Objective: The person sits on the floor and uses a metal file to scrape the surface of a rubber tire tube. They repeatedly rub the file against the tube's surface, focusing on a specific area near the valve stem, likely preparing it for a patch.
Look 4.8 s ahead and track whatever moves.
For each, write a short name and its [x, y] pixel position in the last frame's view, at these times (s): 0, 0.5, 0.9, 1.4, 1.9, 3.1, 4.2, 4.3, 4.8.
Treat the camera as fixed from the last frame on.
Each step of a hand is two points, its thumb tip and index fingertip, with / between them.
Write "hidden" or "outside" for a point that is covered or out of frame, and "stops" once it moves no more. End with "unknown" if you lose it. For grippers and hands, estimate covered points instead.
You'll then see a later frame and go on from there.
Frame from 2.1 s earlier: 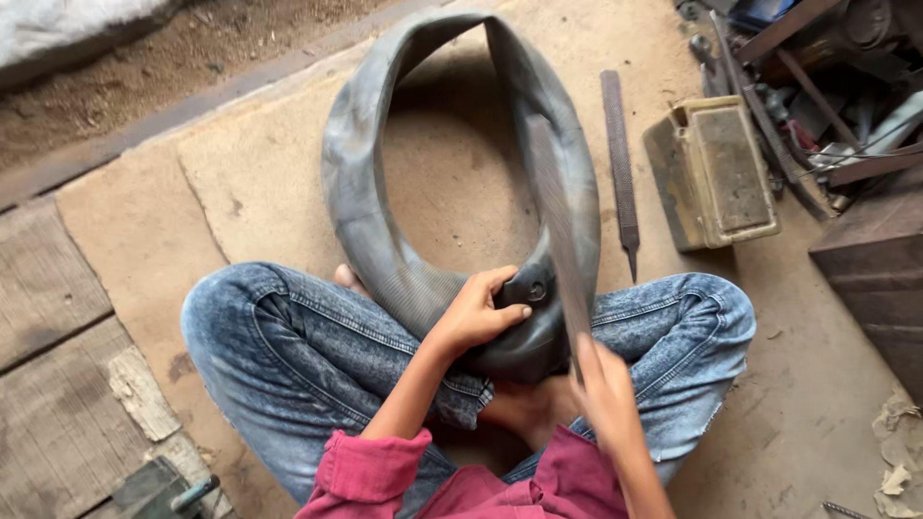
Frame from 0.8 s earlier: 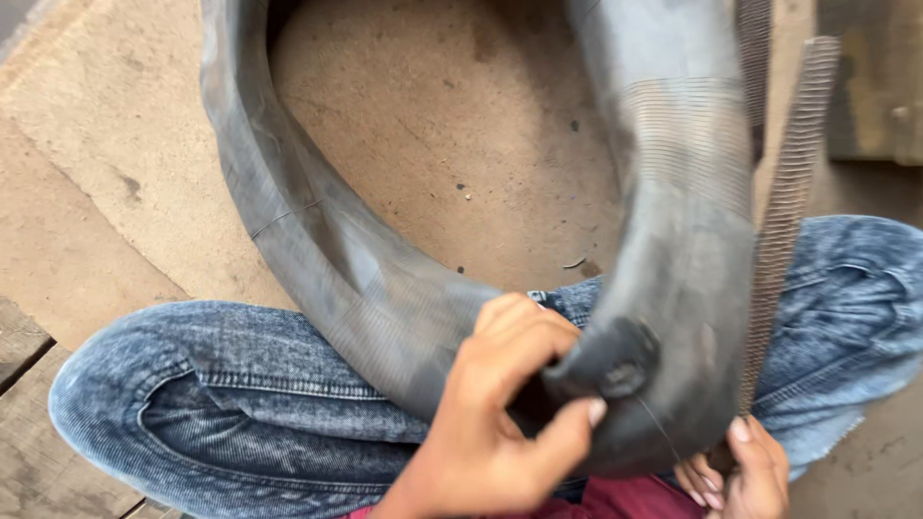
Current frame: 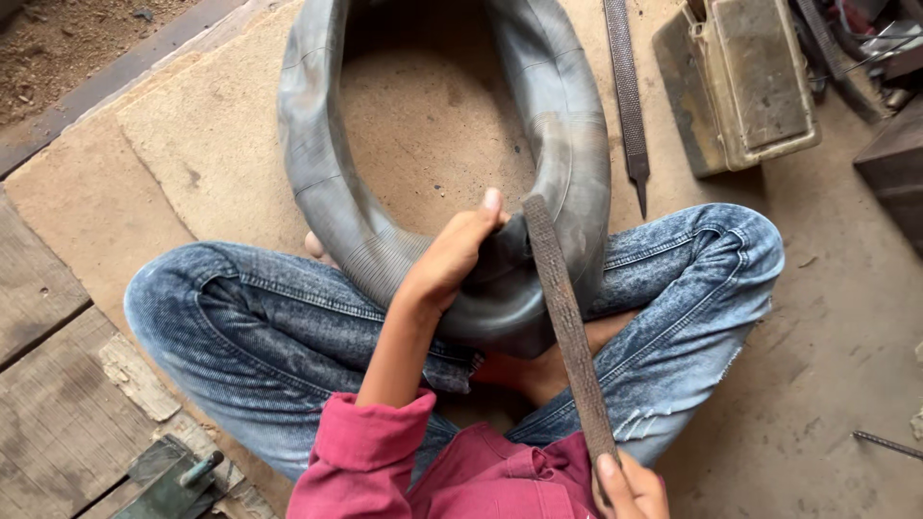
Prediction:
grey rubber inner tube: [378, 259] [381, 252] [374, 253] [361, 248] [374, 259] [379, 245] [385, 249] stops
long metal rasp file: [570, 332] [567, 180] [554, 219] [591, 326] [578, 244] [567, 228] [581, 294] [597, 330] [540, 198]
left hand: [492, 190]/[520, 242] [430, 165]/[531, 230] [424, 176]/[536, 217] [414, 161]/[521, 236] [409, 181]/[526, 240] [430, 174]/[533, 228] [510, 207]/[533, 228] [510, 209]/[533, 230] [506, 222]/[511, 237]
right hand: [606, 459]/[592, 474] [601, 323]/[593, 359] [589, 349]/[582, 378] [625, 448]/[613, 433] [603, 374]/[596, 405] [601, 359]/[595, 389] [620, 432]/[606, 443] [625, 459]/[607, 462] [579, 333]/[574, 367]

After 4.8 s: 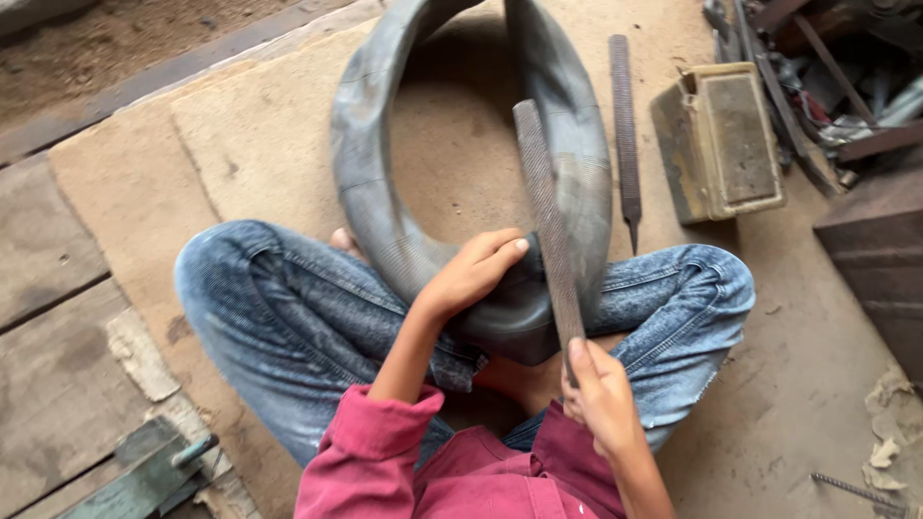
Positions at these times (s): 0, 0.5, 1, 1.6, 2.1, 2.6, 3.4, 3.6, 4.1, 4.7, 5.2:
long metal rasp file: [549, 228] [562, 282] [563, 296] [549, 324] [573, 318] [571, 201] [560, 240] [565, 296] [562, 269] [547, 243] [535, 187]
left hand: [524, 243]/[524, 258] [528, 263]/[535, 261] [520, 276]/[521, 264] [520, 277]/[527, 252] [526, 278]/[532, 259] [528, 276]/[533, 259] [529, 272]/[528, 256] [527, 273]/[529, 256] [529, 272]/[527, 256] [521, 270]/[516, 254] [527, 282]/[529, 263]
right hand: [578, 347]/[572, 378] [582, 400]/[577, 427] [595, 405]/[587, 435] [599, 436]/[597, 434] [609, 436]/[595, 442] [592, 319]/[586, 353] [586, 359]/[582, 387] [585, 408]/[578, 434] [588, 377]/[578, 402] [576, 359]/[574, 392] [574, 303]/[572, 335]

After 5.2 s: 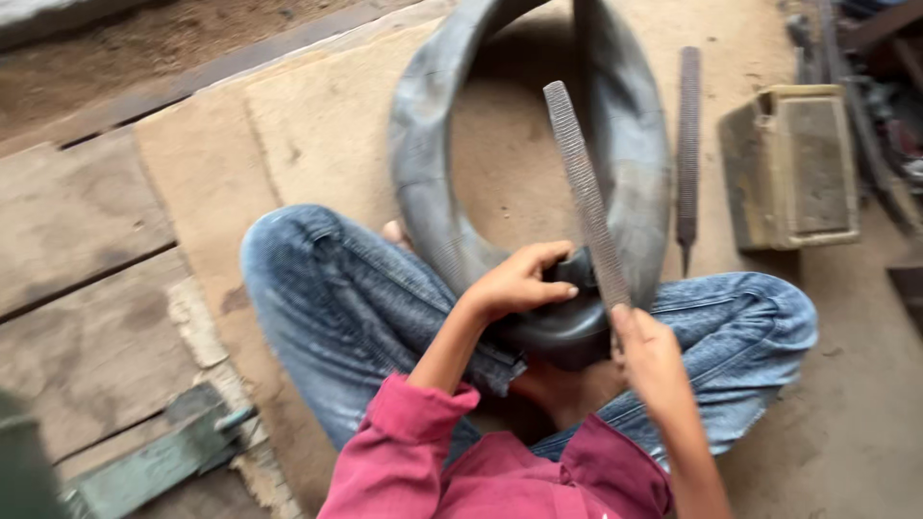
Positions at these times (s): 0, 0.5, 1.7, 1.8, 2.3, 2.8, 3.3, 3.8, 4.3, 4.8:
long metal rasp file: [587, 202] [592, 213] [603, 261] [601, 208] [604, 299] [605, 338] [596, 307] [582, 195] [594, 185] [593, 227]
right hand: [621, 321]/[616, 355] [606, 339]/[597, 367] [621, 376]/[618, 411] [623, 320]/[617, 356] [633, 404]/[629, 438] [621, 446]/[612, 476] [633, 421]/[623, 447] [617, 318]/[604, 340] [625, 293]/[617, 325] [624, 335]/[622, 366]

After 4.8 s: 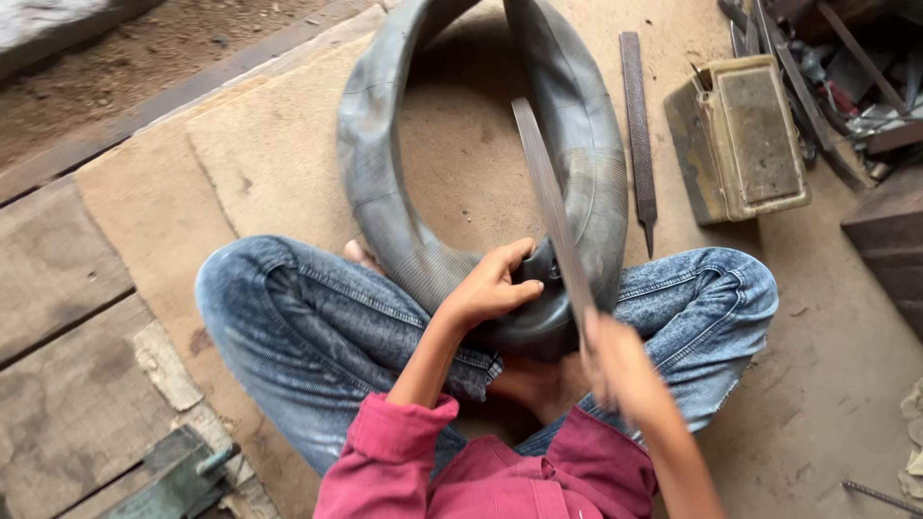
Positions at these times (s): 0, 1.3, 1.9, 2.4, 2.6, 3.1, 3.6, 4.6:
long metal rasp file: [557, 216] [585, 257] [592, 290] [609, 261] [596, 271] [609, 257] [572, 177] [590, 264]
left hand: [538, 284]/[539, 267] [557, 279]/[561, 255] [559, 270]/[550, 247] [559, 269]/[557, 243] [559, 272]/[560, 249] [566, 274]/[563, 250] [561, 268]/[554, 248] [562, 273]/[552, 257]
right hand: [592, 322]/[592, 353] [608, 365]/[601, 393] [619, 396]/[609, 420] [631, 372]/[621, 398] [626, 375]/[620, 400] [634, 372]/[628, 396] [606, 288]/[604, 319] [621, 370]/[618, 408]

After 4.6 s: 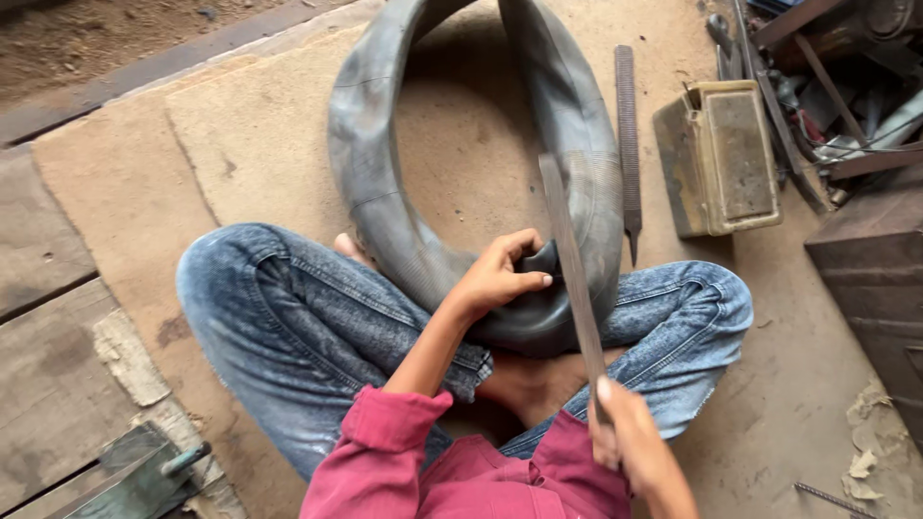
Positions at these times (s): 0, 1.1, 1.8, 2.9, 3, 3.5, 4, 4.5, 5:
long metal rasp file: [574, 274] [581, 329] [567, 308] [571, 281] [565, 232] [572, 261] [583, 296] [576, 285] [569, 258]
left hand: [549, 282]/[539, 266] [548, 278]/[553, 252] [543, 283]/[543, 260] [547, 277]/[548, 259] [547, 276]/[545, 260] [550, 283]/[546, 266] [554, 281]/[551, 259] stops
right hand: [604, 377]/[600, 414] [607, 436]/[609, 384] [583, 395]/[602, 352] [580, 383]/[598, 342] [579, 336]/[593, 298] [581, 367]/[597, 329] [586, 389]/[603, 347] [586, 385]/[596, 340] [583, 349]/[592, 310]

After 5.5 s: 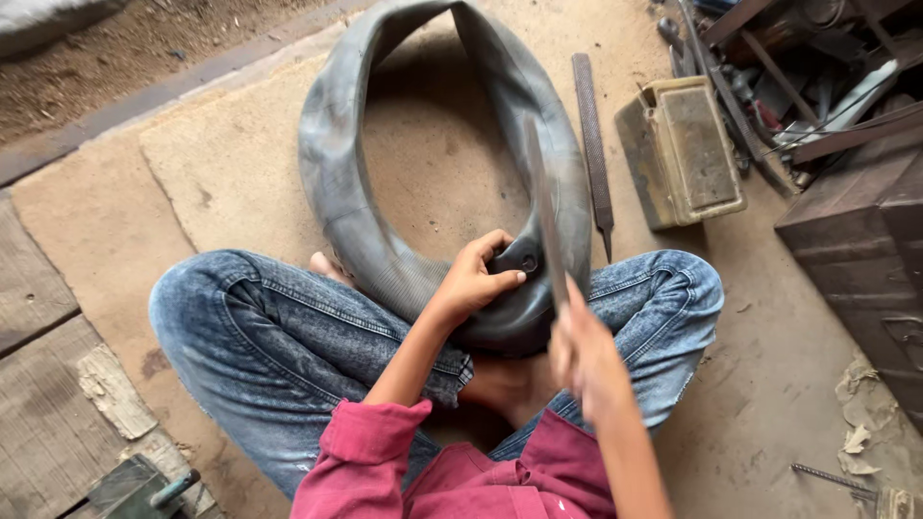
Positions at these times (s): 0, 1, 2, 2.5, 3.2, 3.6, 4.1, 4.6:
long metal rasp file: [545, 216] [530, 174] [522, 174] [558, 328] [546, 304] [512, 206] [536, 180] [552, 301]
left hand: [523, 278]/[521, 259] [523, 278]/[518, 259] [519, 278]/[515, 262] [513, 278]/[526, 260] [510, 272]/[519, 265] [506, 261]/[515, 260] stops
right hand: [567, 314]/[561, 280] [547, 277]/[548, 240] [541, 278]/[552, 237] [579, 433]/[590, 386] [567, 408]/[579, 360] [543, 310]/[554, 268] [553, 296]/[562, 255] [570, 410]/[578, 364]

